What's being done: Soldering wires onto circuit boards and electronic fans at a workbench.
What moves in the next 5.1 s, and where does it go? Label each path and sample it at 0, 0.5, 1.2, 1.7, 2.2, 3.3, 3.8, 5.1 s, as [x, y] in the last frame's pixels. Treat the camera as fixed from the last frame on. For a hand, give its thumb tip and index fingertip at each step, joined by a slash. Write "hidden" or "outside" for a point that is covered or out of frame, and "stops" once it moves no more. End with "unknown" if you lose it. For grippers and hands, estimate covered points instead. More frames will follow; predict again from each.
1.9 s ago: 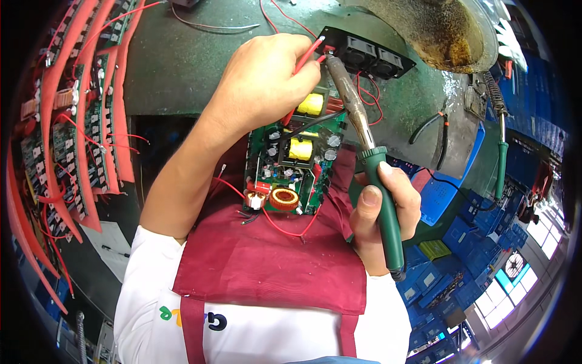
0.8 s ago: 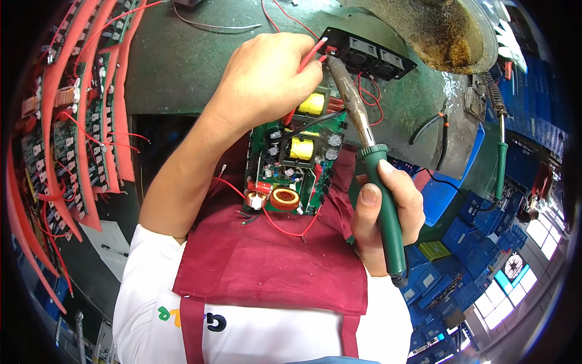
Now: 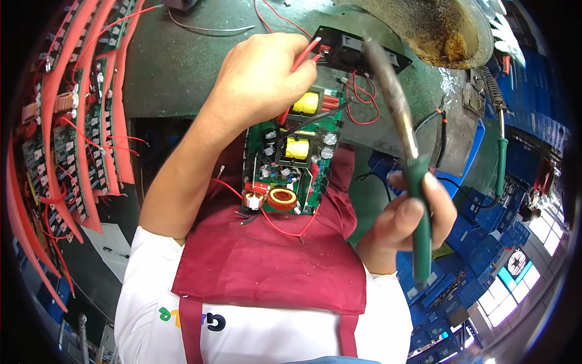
green-handled soldering iron: [415, 164] [441, 63] [436, 49] [437, 53] [440, 56] [428, 53] [426, 50] [456, 152]
black dual-fan panel: [360, 53] [384, 63] [378, 59] [377, 59] [379, 61] [371, 67] [371, 63] [368, 62]
left hand: [307, 63]/[290, 66] [341, 71]/[319, 73] [339, 67]/[317, 70] [343, 65]/[341, 66] [369, 78]/[370, 68] [336, 76]/[328, 67] [336, 72]/[327, 64] [317, 69]/[307, 65]
right hand: [406, 208]/[429, 170] [407, 86]/[422, 77] [389, 68]/[418, 60] [389, 72]/[420, 64] [390, 76]/[423, 68] [378, 81]/[413, 69] [376, 76]/[410, 65] [436, 211]/[462, 156]

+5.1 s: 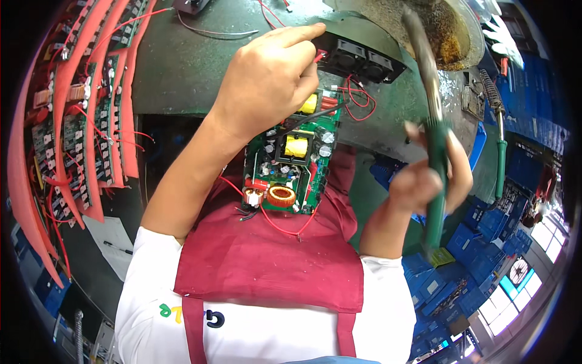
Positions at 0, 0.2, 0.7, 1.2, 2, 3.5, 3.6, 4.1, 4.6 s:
green-handled soldering iron: [436, 126] [403, 180] [342, 147] [326, 135] stops
black dual-fan panel: [358, 59] [344, 55] [330, 50] [322, 48] [314, 44] hidden [318, 46] stops
left hand: [311, 63]/[302, 60] [301, 63]/[290, 61] [287, 59]/[275, 57] [281, 57]/[269, 54] [272, 57]/[267, 48] unknown
right hand: [421, 180]/[444, 131] [418, 251]/[427, 190] [344, 212]/[360, 160] [321, 192]/[341, 144] [320, 189]/[344, 144] [326, 185]/[346, 143] [326, 186]/[345, 143] [327, 181]/[346, 140] [330, 178]/[344, 139]

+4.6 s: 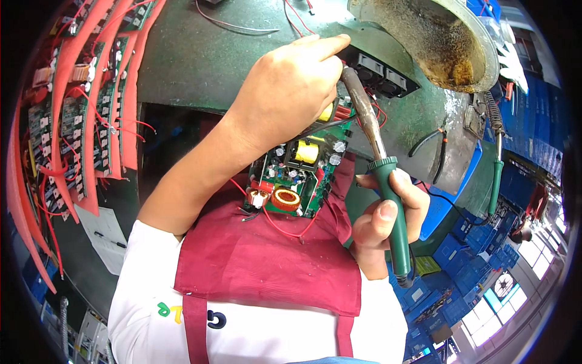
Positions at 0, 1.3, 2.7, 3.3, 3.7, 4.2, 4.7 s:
green-handled soldering iron: [382, 165] [379, 169] [382, 176] [376, 167] [381, 172] [428, 202] [465, 142]
black dual-fan panel: [379, 75] [386, 76] [384, 74] [385, 79] [385, 82] [397, 87] [417, 103]
right hand: [385, 207]/[394, 170] [359, 202]/[384, 180] [360, 214]/[385, 191] [361, 200]/[383, 178] [374, 210]/[388, 178] [421, 250]/[441, 216] [449, 160]/[460, 150]

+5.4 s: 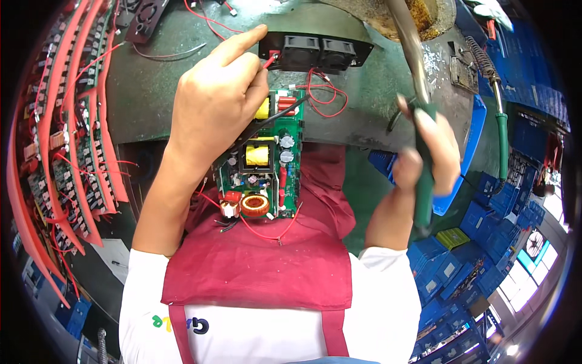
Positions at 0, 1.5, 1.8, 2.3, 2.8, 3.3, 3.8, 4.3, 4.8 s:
green-handled soldering iron: [425, 107] [480, 154] stops
black dual-fan panel: [315, 52] [363, 69] [348, 64] [345, 62] [325, 23] [336, 30] [309, 18] [321, 34] [315, 53]
black and orange cutting pliers: [402, 109] [402, 109] [423, 111] [375, 124] [323, 93] [313, 94] [315, 91] [406, 124] [411, 111]
left hand: [261, 69]/[253, 68] [310, 84]/[305, 80] [292, 78]/[285, 75] [294, 48]/[299, 35] [258, 45]/[254, 30] [254, 52]/[254, 34] [240, 57]/[235, 42] [245, 40]/[247, 27] [192, 78]/[181, 62]
right hand: [399, 148]/[421, 116] [413, 127]/[452, 123] [434, 150]/[442, 139] [401, 167]/[410, 157] [352, 148]/[366, 135] [335, 152]/[347, 138] [324, 147]/[340, 131] [407, 168]/[423, 156] [388, 109]/[410, 80]

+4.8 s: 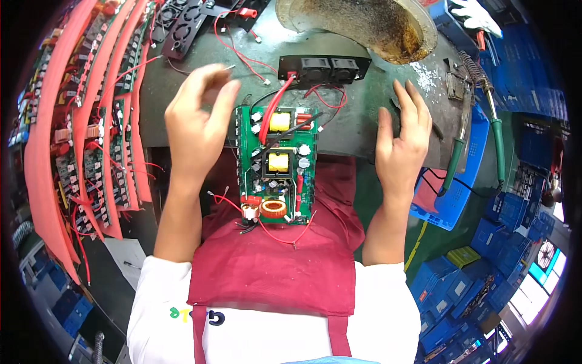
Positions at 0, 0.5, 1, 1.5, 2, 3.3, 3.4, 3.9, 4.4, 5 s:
green circuit board with yellow transformers and red wires: [277, 164] [277, 163] [273, 163] [255, 165] [224, 166] [131, 363] [125, 360] [112, 316] [117, 318] [117, 318]
black dual-fan panel: [325, 70] [321, 70] [307, 74] [270, 66] [253, 61] [112, 337] [94, 328] [106, 332] [106, 332] hidden
left hand: [236, 85]/[228, 73] [266, 181]/[250, 154] [263, 99]/[256, 74] [237, 94]/[232, 76] [189, 154]/[169, 138] outside/[113, 351] outside/[113, 352] [110, 318]/[110, 316] [106, 313]/[100, 321] [114, 46]/[101, 34]
right hand: [384, 110]/[398, 84] [343, 88]/[345, 52] [323, 99]/[333, 64] [296, 90]/[303, 58] [285, 80]/[290, 50] [180, 354]/[139, 307] [169, 355]/[132, 313] [133, 274]/[122, 251] [135, 247]/[128, 234] [271, 250]/[270, 235]

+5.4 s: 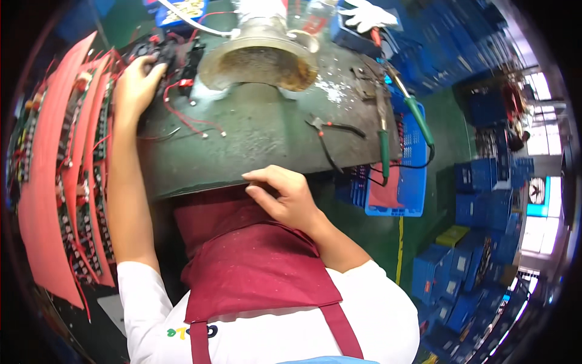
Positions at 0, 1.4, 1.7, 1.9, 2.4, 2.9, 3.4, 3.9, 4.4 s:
black dual-fan panel: [151, 56] [235, 188] [221, 161] [219, 156] [196, 136] [233, 157] [198, 166] [223, 133] [226, 128]
left hand: [159, 68]/[148, 59] [161, 196]/[160, 159] [211, 183]/[207, 163] [207, 172]/[209, 164] [188, 160]/[195, 150] [214, 166]/[218, 159] [161, 179]/[171, 162] [196, 134]/[204, 133] [211, 140]/[214, 109]
right hand: [249, 189]/[247, 176] [262, 191]/[240, 170] [236, 167]/[230, 142] [234, 150]/[229, 135] [237, 180]/[233, 174] [231, 201]/[237, 180] [257, 197]/[264, 206] [285, 182]/[287, 197] [282, 185]/[278, 198]

